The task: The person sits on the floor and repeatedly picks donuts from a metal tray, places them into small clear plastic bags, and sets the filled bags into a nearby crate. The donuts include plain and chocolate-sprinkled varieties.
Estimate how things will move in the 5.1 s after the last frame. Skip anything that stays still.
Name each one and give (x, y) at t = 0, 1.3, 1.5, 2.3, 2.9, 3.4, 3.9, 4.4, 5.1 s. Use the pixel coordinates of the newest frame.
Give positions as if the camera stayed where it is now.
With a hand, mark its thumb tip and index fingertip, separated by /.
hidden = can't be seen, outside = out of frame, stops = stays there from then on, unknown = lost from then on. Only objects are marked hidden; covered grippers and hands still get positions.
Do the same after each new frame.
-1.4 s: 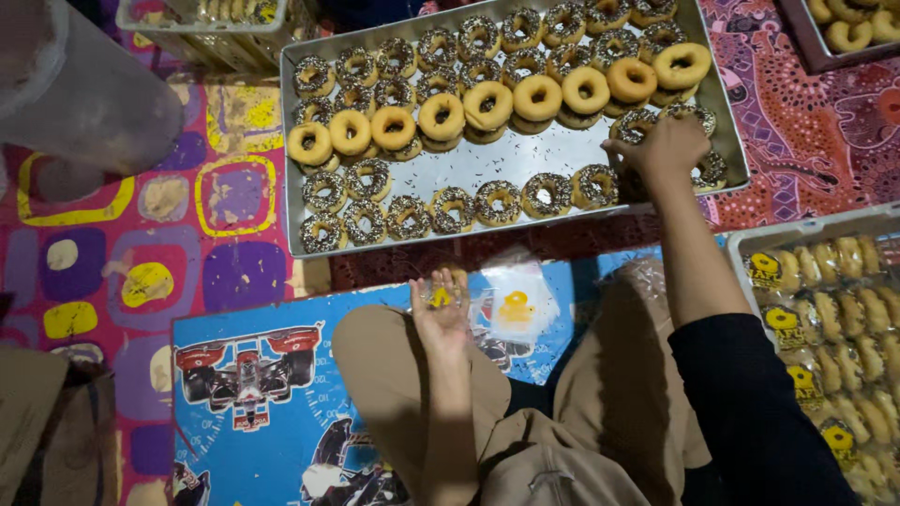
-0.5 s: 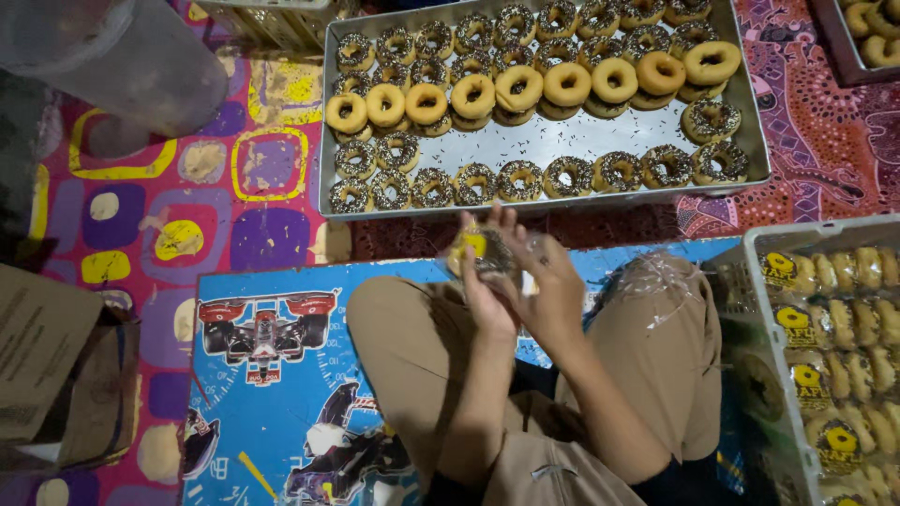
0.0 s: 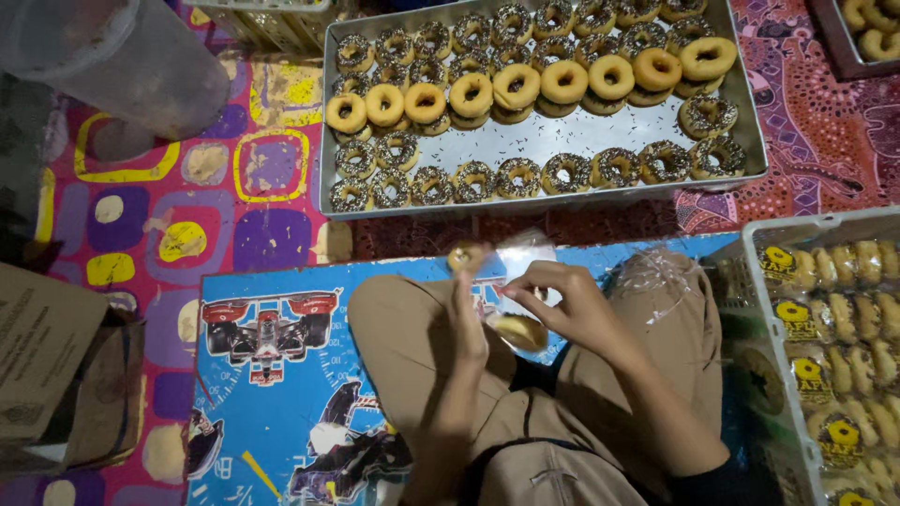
chocolate-sprinkled donut: (517, 332) (528, 352) (528, 351) (470, 310) (421, 271) (458, 258) stops
clear plastic bag with yellow logo: (509, 316) (525, 346) (525, 347) (469, 306) (421, 272) (458, 258) stops
clear plastic bag with yellow logo: hidden hidden hidden hidden hidden hidden (531, 281) (604, 242) (466, 263)
left hand: (477, 276)/(488, 258) (513, 322)/(522, 327) (508, 324)/(517, 325) (431, 303)/(436, 287) (397, 290)/(396, 296) (442, 264)/(427, 261) (506, 273)/(492, 254) (587, 295)/(591, 271) (442, 254)/(457, 250)
right hand: (517, 293)/(510, 281) (530, 325)/(517, 301) (534, 325)/(521, 305) (464, 307)/(475, 251) (451, 280)/(450, 284) (523, 274)/(528, 259) (532, 263)/(533, 262) (571, 279)/(581, 243) (691, 129)/(747, 79)

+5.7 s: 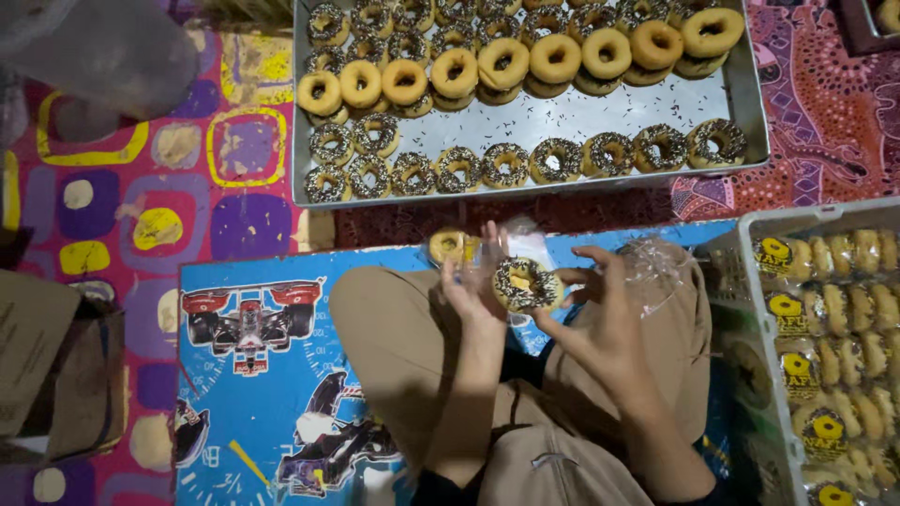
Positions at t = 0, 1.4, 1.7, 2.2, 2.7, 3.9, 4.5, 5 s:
chocolate-sprinkled donut: (525, 285) (497, 356) (448, 287) (431, 339) (382, 270) (446, 245) stops
clear plastic bag with yellow logo: (475, 259) (498, 349) (448, 290) (429, 337) (381, 271) (446, 245) stops
clear plastic bag with yellow logo: hidden hidden hidden hidden hidden (513, 270) (405, 258) (331, 273)
left hand: (448, 255)/(473, 231) (486, 327)/(498, 315) (428, 313)/(411, 278) (400, 299)/(409, 304) (360, 279)/(358, 275) (494, 261)/(483, 244) (377, 261)/(394, 242) (304, 276)/(320, 260)
right hand: (538, 310)/(582, 242) (557, 283)/(553, 267) (529, 303)/(507, 246) (435, 304)/(428, 298) (413, 265)/(409, 263) (523, 262)/(530, 263) (431, 306)/(419, 270) (394, 153)/(393, 117)

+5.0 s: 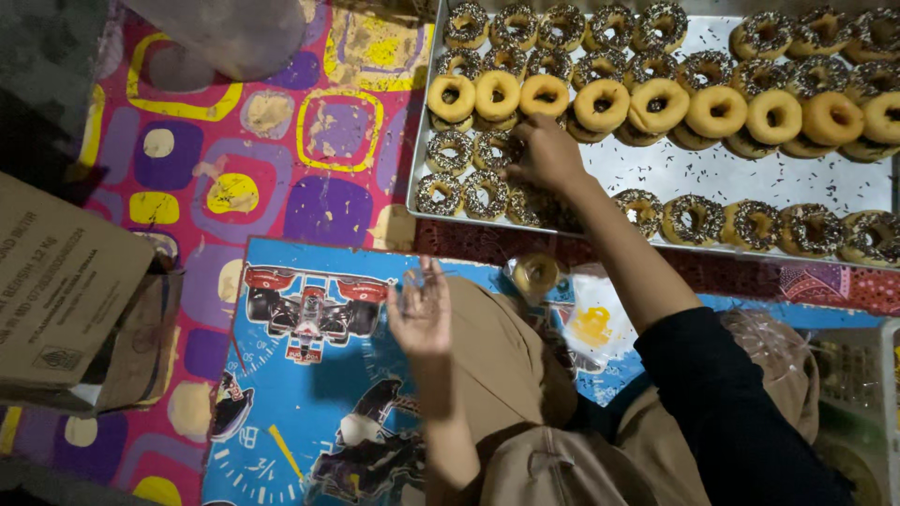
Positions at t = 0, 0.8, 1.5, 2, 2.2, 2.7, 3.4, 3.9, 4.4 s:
chocolate-sprinkled donut: (496, 150) (552, 343) (631, 441) (703, 493) (676, 458) (673, 420) (623, 406) (568, 377) (572, 419)
clear plastic bag with yellow logo: (416, 288) (519, 309) (604, 398) (662, 449) (643, 422) (644, 394) (597, 381) (553, 368) (558, 404)
left hand: (389, 286)/(407, 270) (490, 310)/(504, 268) (564, 347)/(554, 321) (637, 406)/(630, 403) (629, 402)/(621, 404) (627, 358)/(651, 344) (591, 363)/(607, 335) (547, 378)/(538, 342) (553, 358)/(549, 355)
right hand: (510, 174)/(519, 134) (547, 371)/(563, 320) (625, 403)/(627, 385) (704, 442)/(693, 415) (673, 404)/(680, 389) (740, 404)/(760, 381) (731, 341)/(749, 310) (543, 369)/(564, 311) (571, 389)/(561, 370)

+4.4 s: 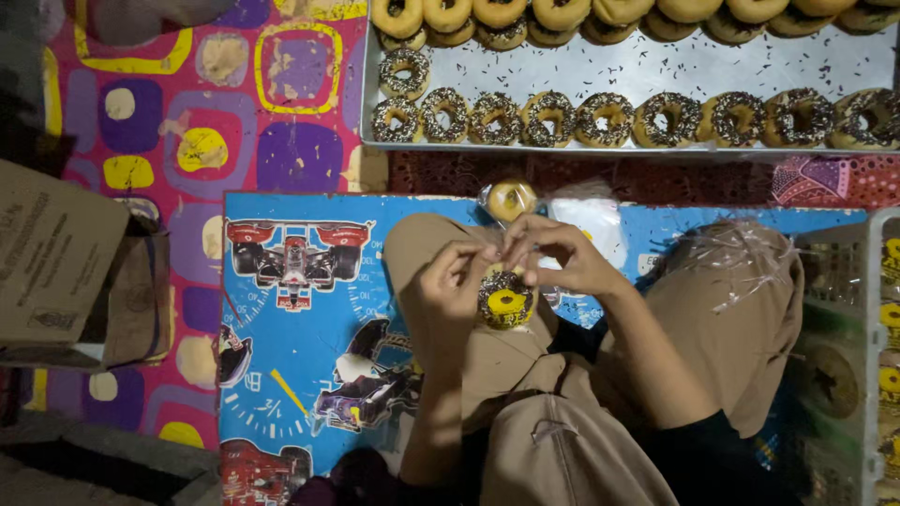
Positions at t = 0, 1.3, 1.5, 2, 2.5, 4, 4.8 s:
chocolate-sprinkled donut: (510, 201) (510, 201) (510, 198) (528, 243) (692, 328) hidden hidden
chocolate-sprinkled donut: (505, 298) (549, 257) (560, 260) (609, 275) hidden hidden hidden
clear plastic bag with yellow logo: (510, 201) (510, 201) (510, 198) (528, 243) (692, 328) hidden hidden
clear plastic bag with yellow logo: (505, 294) (549, 257) (560, 260) (609, 275) hidden hidden hidden
donut in clear wrapper: hidden hidden hidden (555, 197) (555, 197) (543, 217) outside
left hand: (487, 245)/(485, 244) (487, 228)/(480, 198) (488, 221)/(518, 176) (510, 226)/(534, 226) (632, 286)/(663, 305) (532, 249)/(527, 180) (738, 337)/(753, 355)
right hand: (523, 281)/(515, 266) (536, 269)/(545, 243) (557, 274)/(565, 241) (617, 278)/(622, 240) (697, 355)/(735, 286) (845, 322)/outside outside

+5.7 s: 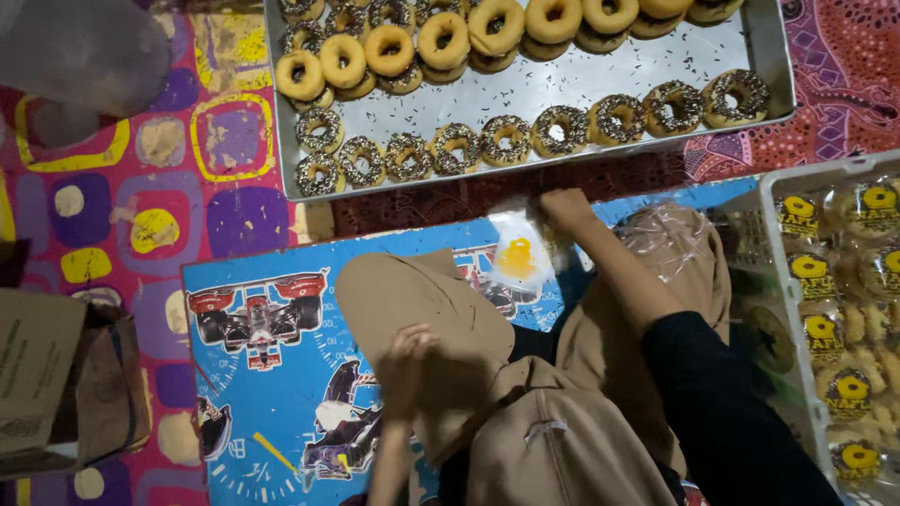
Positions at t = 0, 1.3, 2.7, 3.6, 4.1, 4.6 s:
chocolate-sprinkled donut: (505, 139) (505, 139) (480, 268) (520, 361) (533, 377) (419, 299)
clear plastic bag with yellow logo: (554, 239) (554, 258) (429, 235) (500, 352) (523, 385) (412, 308)
left hand: (429, 337)/(431, 327) (563, 256)/(572, 244) (394, 231)/(410, 201) (454, 294)/(463, 260) (510, 340)/(507, 338) (390, 312)/(386, 281)
right hand: (548, 218)/(548, 211) (565, 279)/(552, 258) (497, 293)/(507, 249) (499, 306)/(496, 295) (540, 357)/(508, 334) (548, 264)/(538, 206)

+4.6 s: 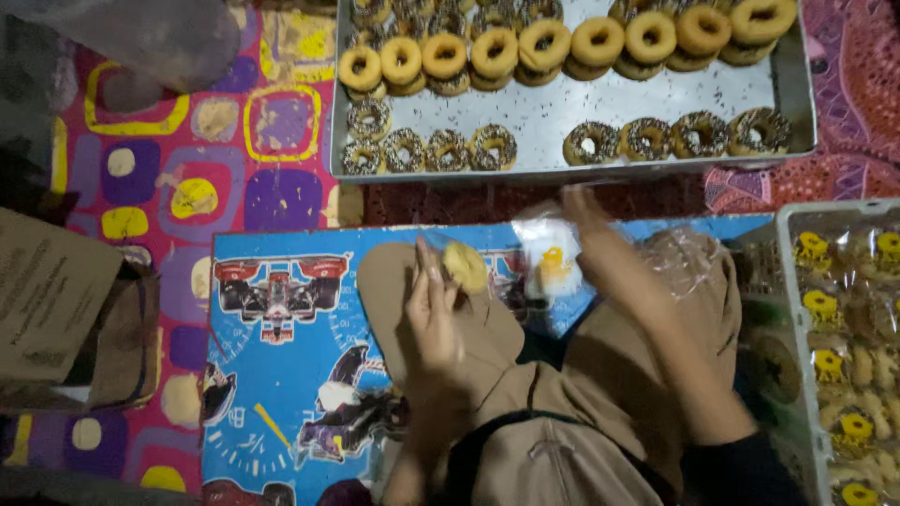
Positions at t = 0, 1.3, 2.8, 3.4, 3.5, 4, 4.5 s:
chocolate-sprinkled donut: (464, 266) (421, 275) (487, 235) (487, 235) (487, 235) (487, 235) hidden
chocolate-sprinkled donut: (492, 148) (492, 148) (492, 148) (492, 148) (492, 148) (519, 151) (505, 248)
clear plastic bag with yellow logo: (461, 266) (421, 270) (487, 235) (487, 235) (487, 235) (487, 235) hidden
clear plastic bag with yellow logo: hidden hidden (544, 257) (448, 233) (417, 239) (439, 234) (485, 235)
left hand: (433, 277)/(431, 251) (393, 246)/(394, 244) (537, 265)/(520, 248) (422, 216)/(434, 209) (396, 228)/(406, 221) (416, 239)/(429, 220) (450, 235)/(472, 200)
right hand: (580, 266)/(577, 211) (437, 236)/(436, 245) (549, 263)/(557, 264) (512, 216)/(499, 202) (527, 166)/(503, 132) (538, 187)/(535, 129) (523, 274)/(539, 235)

